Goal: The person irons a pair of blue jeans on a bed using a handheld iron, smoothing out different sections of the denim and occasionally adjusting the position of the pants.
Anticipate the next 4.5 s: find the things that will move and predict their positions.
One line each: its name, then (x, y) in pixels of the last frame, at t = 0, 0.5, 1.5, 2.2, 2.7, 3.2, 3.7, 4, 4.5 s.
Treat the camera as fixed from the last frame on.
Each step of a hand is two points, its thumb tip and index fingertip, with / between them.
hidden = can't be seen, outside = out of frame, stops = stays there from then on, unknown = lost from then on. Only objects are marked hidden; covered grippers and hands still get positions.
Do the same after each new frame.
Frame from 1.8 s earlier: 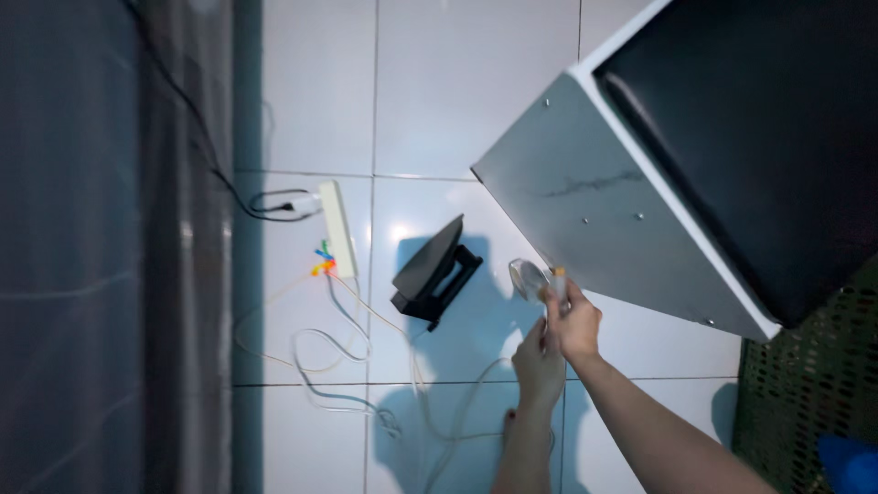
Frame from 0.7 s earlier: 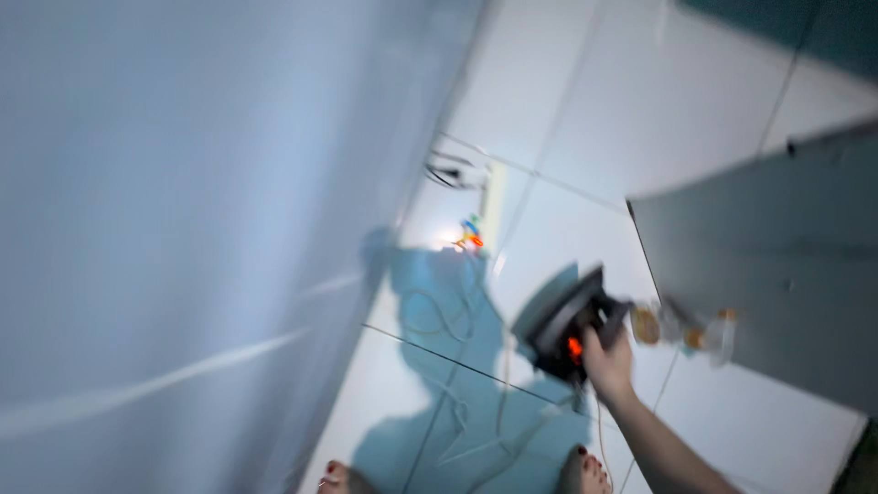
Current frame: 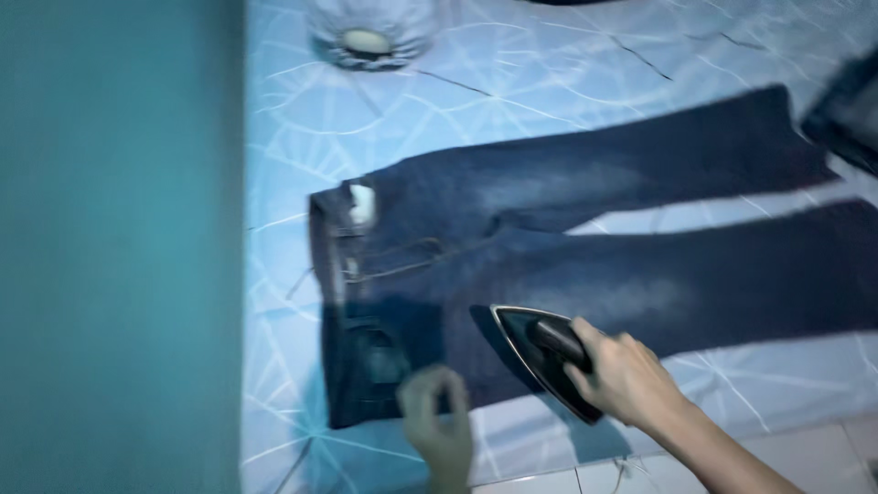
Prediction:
black clothes iron: (551, 357) (418, 410) (440, 299) (278, 470) (340, 468) (352, 459) (220, 466) (296, 359) (220, 410)
dark blue jeans: (528, 247) (461, 292) (323, 277) (283, 271) (250, 269) (285, 261) (319, 234) (312, 237) (312, 242)
left hand: (455, 378)/(446, 376) (262, 382)/(243, 401) (73, 474)/(85, 491) outside outside outside (69, 483)/(105, 487) (76, 492)/(117, 493) (85, 478)/(121, 479)
right hand: (574, 370)/(578, 339) (445, 426)/(425, 367) (465, 303)/(443, 246) (286, 472)/(261, 437) (370, 465)/(320, 426) (375, 461)/(334, 424) (219, 459)/(188, 418) (313, 355)/(267, 304) (225, 405)/(190, 358)

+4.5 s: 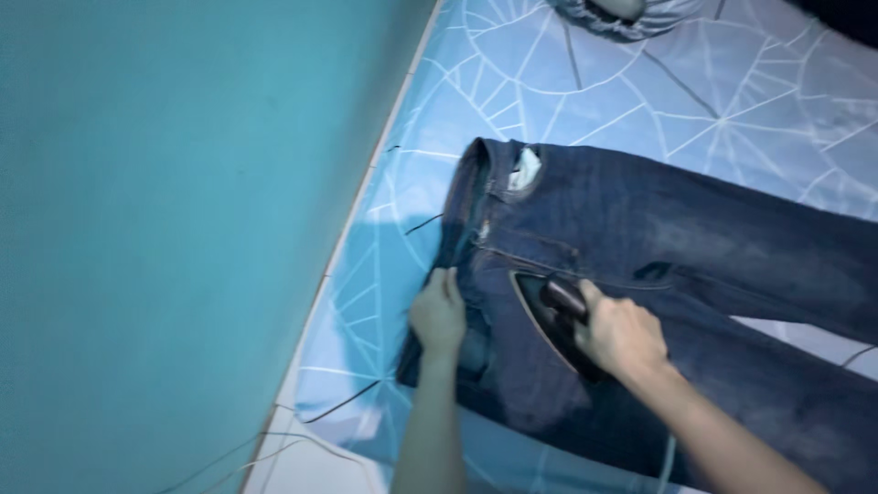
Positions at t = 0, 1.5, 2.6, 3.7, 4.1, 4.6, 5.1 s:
black clothes iron: (560, 318) (636, 407) (592, 401) (530, 331) (531, 303) (492, 287) (483, 280)
dark blue jeans: (675, 295) (682, 301) (678, 283) (651, 273) (658, 280) (653, 281) (654, 288)
left hand: (452, 269)/(449, 284) (484, 303)/(453, 281) (450, 322)/(431, 338) (424, 315)/(419, 336) (424, 317)/(418, 338) stops
right hand: (578, 322)/(578, 282) (669, 449)/(650, 407) (603, 444)/(601, 390) (539, 342)/(545, 307) (538, 311)/(544, 278) (510, 296)/(508, 266) (495, 283)/(500, 257)

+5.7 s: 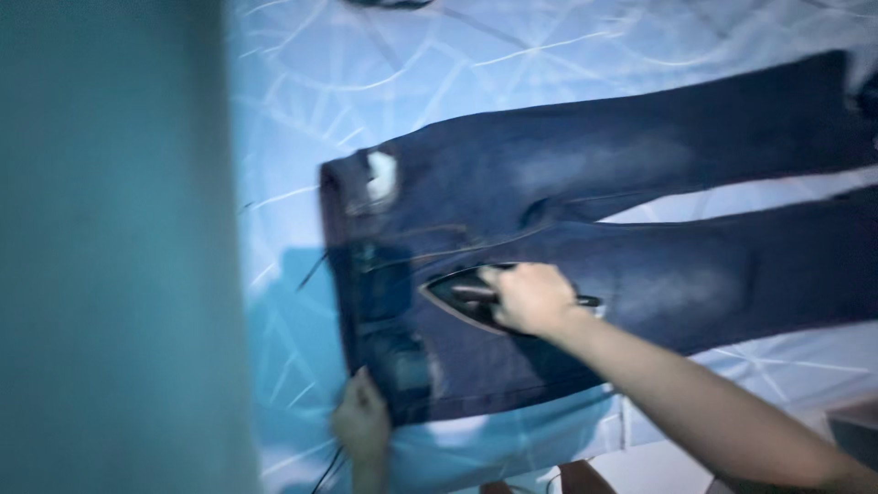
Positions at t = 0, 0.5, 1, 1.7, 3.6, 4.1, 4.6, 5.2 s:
black clothes iron: (483, 298) (727, 310) (670, 326) (697, 312) (697, 312) (675, 326) (612, 271) (589, 271)
dark blue jeans: (557, 231) (539, 239) (552, 246) (550, 239) (554, 210) stops
left hand: (363, 375)/(367, 382) (354, 373)/(347, 387) (585, 228)/(580, 194) (492, 126)/(463, 94) (605, 219)/(594, 201) (557, 312)/(546, 280) (542, 281)/(526, 244) (541, 255)/(546, 216)
right hand: (502, 311)/(489, 278) (765, 327)/(755, 293) (695, 289)/(678, 278) (691, 126)/(692, 126) unknown

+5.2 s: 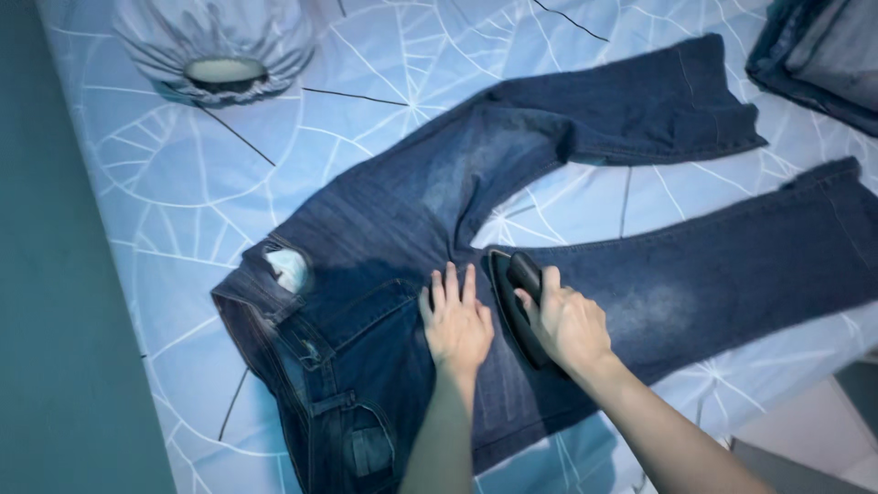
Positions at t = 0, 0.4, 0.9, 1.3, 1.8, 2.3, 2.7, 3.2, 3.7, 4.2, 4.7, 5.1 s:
black clothes iron: (527, 302) (524, 285) (511, 273) (520, 279) (537, 314) (534, 360) (468, 377) (442, 355) (458, 341) (441, 332) (409, 355) (370, 365)
left hand: (475, 302)/(467, 263) (478, 286)/(481, 254) (478, 285)/(477, 249) (476, 285)/(475, 248) (443, 359)/(413, 330) (310, 433)/(308, 447) (304, 429)/(303, 456) (312, 359)/(305, 364) (290, 375)/(282, 376) (283, 373)/(272, 373) (291, 365)/(287, 365) (316, 466)/(288, 458)
right hand: (519, 294)/(549, 289) (521, 276)/(553, 269) (510, 265)/(536, 259) (521, 271)/(547, 263) (558, 315)/(564, 292) (549, 361)/(523, 332) (484, 373)/(464, 347) (443, 358)/(437, 330) (460, 344)/(445, 311) (450, 337)/(431, 300) (417, 354)/(399, 324) (390, 372)/(371, 338)

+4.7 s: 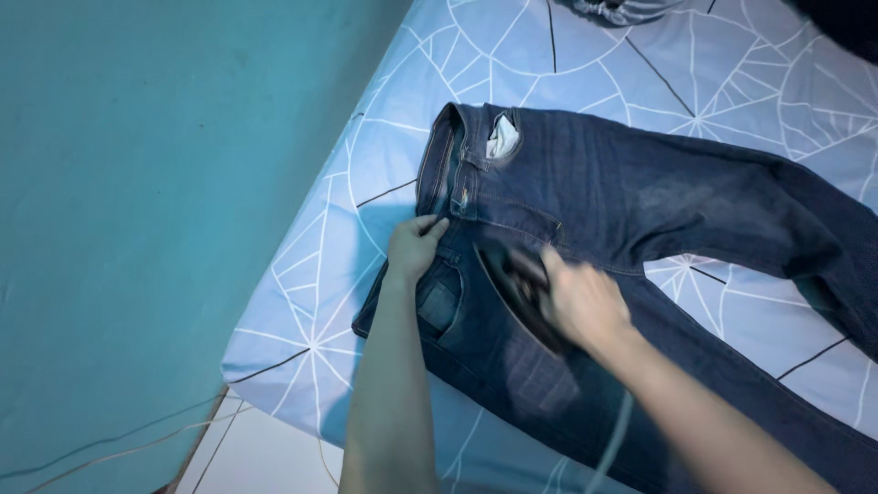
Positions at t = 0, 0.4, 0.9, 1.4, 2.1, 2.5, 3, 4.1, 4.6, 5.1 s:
black clothes iron: (527, 294) (494, 274) (463, 312) (468, 336) (640, 424) (578, 389) (799, 491) (725, 382) (680, 365) (747, 386)
dark blue jeans: (638, 276) (634, 268) (635, 262) (646, 257) (651, 262) (641, 270) (628, 276) stops
left hand: (448, 223)/(440, 222) (408, 295)/(389, 277) (367, 318)/(354, 309) (379, 313)/(377, 308) (387, 317)/(387, 313) (379, 323)/(381, 319) (442, 334)/(437, 318) (599, 344)/(601, 312) (615, 305)/(639, 268) (615, 305)/(636, 272)
right hand: (548, 293)/(554, 263) (517, 286)/(526, 252) (490, 311)/(486, 283) (490, 345)/(492, 316) (660, 443)/(659, 389) (599, 415)/(603, 380) outside/(838, 490) (744, 404)/(754, 373) (691, 376)/(716, 355) (766, 400)/(791, 396)

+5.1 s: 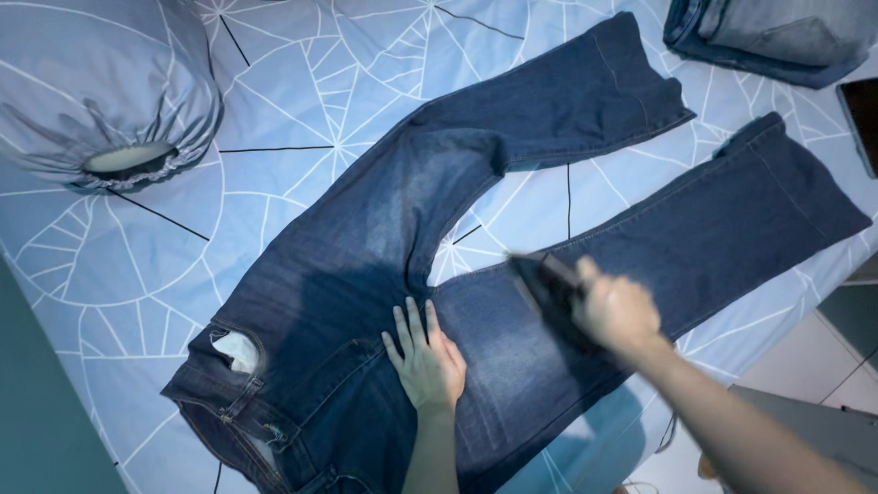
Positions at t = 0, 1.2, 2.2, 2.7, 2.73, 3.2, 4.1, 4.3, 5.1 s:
black clothes iron: (557, 296) (654, 284) (726, 293) (813, 225) (805, 226) (788, 211) (677, 261) (723, 219) (785, 180)
left hand: (445, 336)/(429, 301) (452, 342)/(436, 308) (587, 402)/(517, 336) (557, 340)/(537, 303) (579, 348)/(543, 301) (621, 381)/(547, 302) (626, 327)/(555, 263) (623, 332)/(551, 262) (624, 325)/(551, 260)
right hand: (573, 294)/(579, 274) (673, 279)/(682, 263) (741, 305)/(732, 298) (831, 246)/(817, 233) (822, 247)/(809, 238) (802, 225)/(798, 215) (709, 268)/(689, 243) (745, 224)/(739, 204) (802, 176)/(825, 158)

